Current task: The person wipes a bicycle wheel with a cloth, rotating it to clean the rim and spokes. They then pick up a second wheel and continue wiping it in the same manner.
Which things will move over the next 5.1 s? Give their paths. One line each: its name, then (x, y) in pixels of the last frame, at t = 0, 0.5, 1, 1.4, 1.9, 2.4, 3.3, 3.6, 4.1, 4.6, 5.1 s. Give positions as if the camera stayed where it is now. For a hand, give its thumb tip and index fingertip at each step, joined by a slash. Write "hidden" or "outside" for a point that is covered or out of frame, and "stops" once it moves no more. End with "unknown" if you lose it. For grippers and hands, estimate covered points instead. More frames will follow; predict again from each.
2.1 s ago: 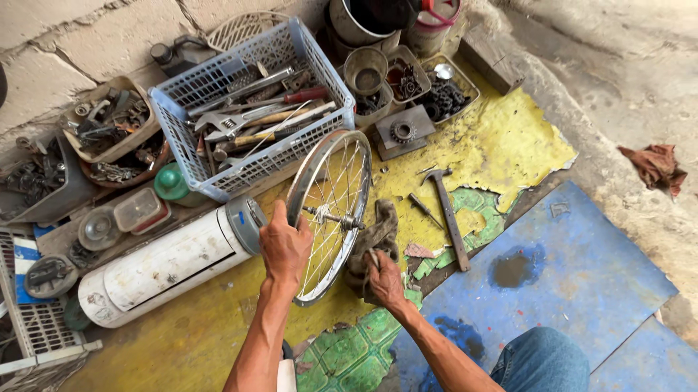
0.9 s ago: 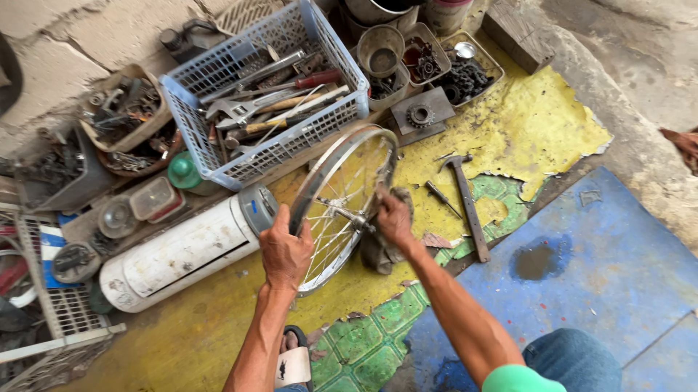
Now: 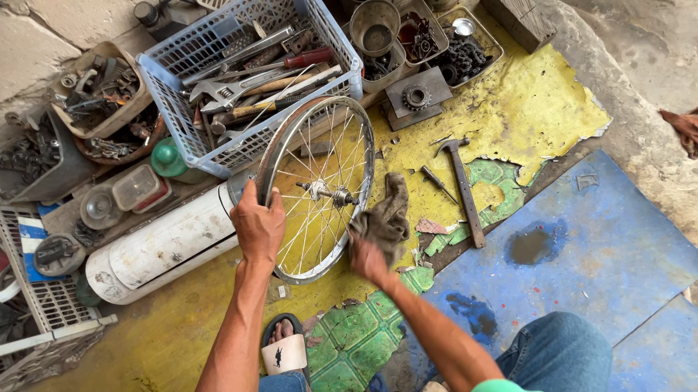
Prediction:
small spoked bicycle wheel: (317, 191) (349, 188) (358, 190) (359, 191) (376, 209) (407, 211) (354, 204) (336, 194) (318, 196) (322, 200) (314, 224)
dirty olive-brown cloth: (386, 220) (383, 233) (383, 225) (385, 230) (409, 222) (467, 223) (468, 219) (485, 217) (469, 218) (448, 212) (436, 248)
left hand: (275, 187)/(268, 198) (325, 209)/(312, 208) (336, 213)/(323, 213) (342, 219)/(329, 219) (399, 249)/(377, 205) (422, 237)/(406, 191) (374, 169)/(349, 163) (323, 144)/(298, 157) (287, 138)/(263, 143) (289, 144)/(269, 154) (375, 175)/(336, 161)
right hand: (358, 249)/(348, 224) (370, 280)/(357, 271) (367, 240)/(363, 233) (379, 246)/(372, 233) (401, 199)/(409, 213) (471, 197)/(457, 192) (550, 188)/(535, 192) (582, 199)/(567, 200) (559, 209)/(549, 207) (490, 219)/(485, 208) (452, 233)/(474, 228)

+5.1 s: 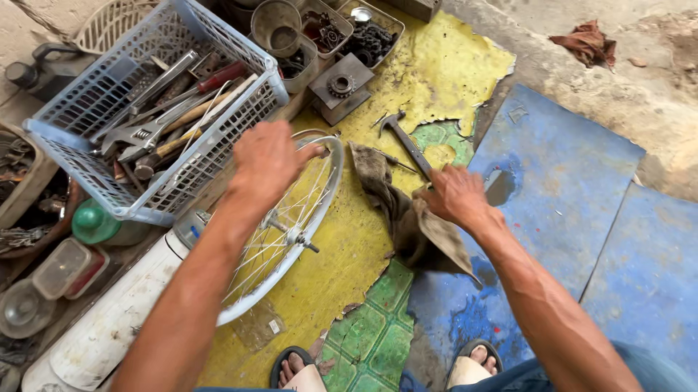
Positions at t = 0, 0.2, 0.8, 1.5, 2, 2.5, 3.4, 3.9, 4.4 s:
small spoked bicycle wheel: (279, 226) (284, 213) (283, 195) (281, 189) (282, 185) (284, 180) (289, 178) (295, 175) (288, 179)
dirty olive-brown cloth: (412, 218) (407, 221) (407, 221) (393, 195) (375, 193) (371, 186) (371, 186) (370, 184) (359, 182)
left hand: (324, 154)/(280, 154) (322, 163)/(288, 148) (295, 138)/(280, 114) (297, 123)/(277, 102) (299, 114)/(277, 95) (303, 111)/(282, 99) (303, 107)/(277, 93) (314, 110)/(291, 98) (308, 113)/(285, 101)
right hand: (421, 194)/(439, 182) (404, 207)/(409, 198) (431, 199)/(435, 196) (408, 173)/(416, 178) (357, 169)/(357, 159) (352, 176)/(337, 158) (345, 175)/(340, 169) (336, 182)/(328, 172) (355, 139)/(350, 130)

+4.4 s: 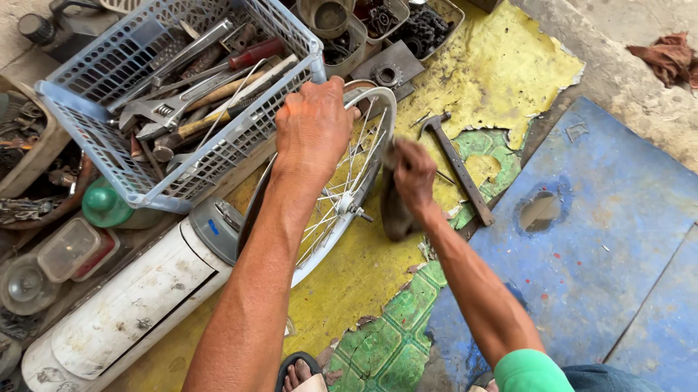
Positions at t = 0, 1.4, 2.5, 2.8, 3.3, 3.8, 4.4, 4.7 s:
small spoked bicycle wheel: (325, 187) (330, 197) (332, 198) (335, 202) (322, 197) (320, 201) (325, 212) (323, 217)
dirty olive-brown cloth: (398, 194) (397, 182) (396, 177) (398, 179) (399, 185) (397, 188) (399, 207) (405, 210)
left hand: (358, 114)/(333, 97) (363, 121)/(341, 109) (369, 131)/(350, 115) (374, 139)/(355, 125) (354, 132)/(336, 109) (343, 126)/(324, 108) (359, 133)/(335, 118) (360, 150)/(325, 101)
right hand: (398, 144)/(394, 134) (397, 131)/(398, 127) (395, 122)/(395, 118) (400, 124)/(405, 115) (387, 158)/(392, 152) (392, 187)/(384, 191) (370, 227)/(373, 231) (368, 229)/(378, 235)

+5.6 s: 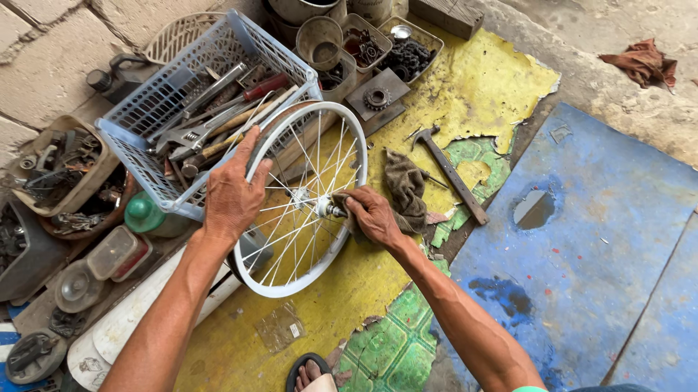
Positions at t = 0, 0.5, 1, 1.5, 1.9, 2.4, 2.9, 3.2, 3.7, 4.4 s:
small spoked bicycle wheel: (302, 199) (310, 194) (314, 196) (314, 204) (307, 200) (295, 249) (297, 223) (304, 212) (298, 202) (309, 202)
left hand: (270, 161)/(254, 123) (297, 155)/(284, 114) (300, 154)/(287, 114) (306, 196)/(253, 134) (286, 283)/(265, 241) (264, 186)/(253, 190) (279, 160)/(264, 139) (292, 138)/(274, 118) (291, 135)/(298, 112) (308, 133)/(312, 118)
right hand: (350, 201)/(342, 195) (349, 210)/(343, 206) (385, 206)/(377, 208) (365, 209)/(376, 223) (360, 209)/(364, 213) (350, 234)/(353, 240) (408, 209)/(413, 209) (361, 227)/(362, 222) (343, 224)/(341, 225) (346, 224)/(343, 219)

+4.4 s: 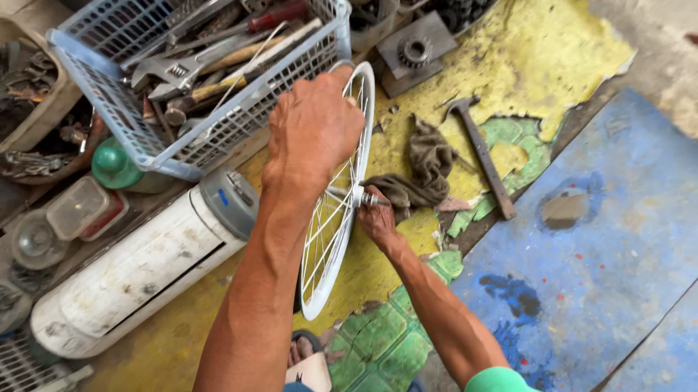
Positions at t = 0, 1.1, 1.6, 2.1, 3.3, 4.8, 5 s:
small spoked bicycle wheel: (330, 192) (332, 199) (329, 202) (328, 206) (313, 203) (327, 205) (329, 208)
dirty olive-brown cloth: (420, 174) (417, 178) (403, 198) (402, 204) stops
left hand: (342, 101)/(347, 77) (347, 113)/(356, 84) (341, 120)/(353, 91) (345, 125)/(356, 83) (316, 115)/(336, 70) (345, 117)/(353, 77) (353, 117)/(360, 78)
right hand: (358, 202)/(355, 195) (354, 226)/(342, 218) (339, 273)/(329, 260) (329, 288)/(319, 278) (329, 275)/(325, 267) (477, 182)/(495, 167) (483, 192)/(499, 172)

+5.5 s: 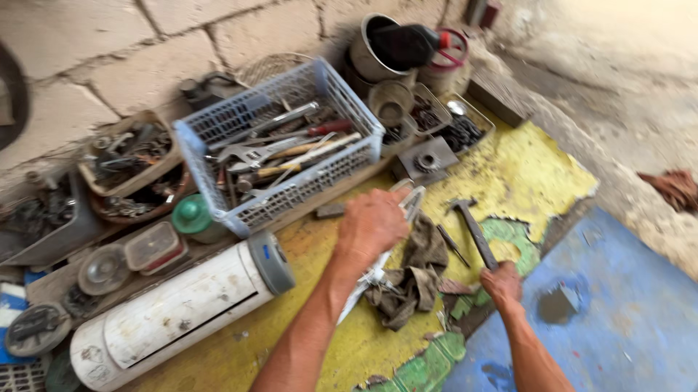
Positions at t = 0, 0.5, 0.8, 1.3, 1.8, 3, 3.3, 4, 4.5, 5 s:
small spoked bicycle wheel: (372, 261) (349, 266) (345, 260) (355, 255) (366, 257) (358, 260) (361, 259) (368, 258) (375, 257) (375, 258)
claw hammer with dark handle: (479, 240) (391, 140) (305, 155) stops
thin dark metal punch: (453, 246) (453, 246) (453, 246) (453, 246) (445, 237) (422, 269) (421, 267) (428, 270) (434, 277) (448, 240)
left hand: (389, 210)/(403, 195) (390, 219)/(402, 200) (389, 213)/(396, 204) (383, 204)/(392, 199) (392, 206)/(399, 181) (385, 207)/(370, 196) (385, 206)/(373, 196) (395, 197)/(377, 187) (412, 204)/(396, 191) (407, 203)/(388, 195)
right hand: (484, 268)/(496, 264) (425, 164)/(431, 139) (338, 149)/(334, 136) (457, 189)/(461, 201) (451, 240)/(447, 230) (422, 270)/(425, 263) (423, 273)/(423, 262) (423, 269)/(431, 263) (419, 279)/(434, 278) (439, 235)/(446, 233)

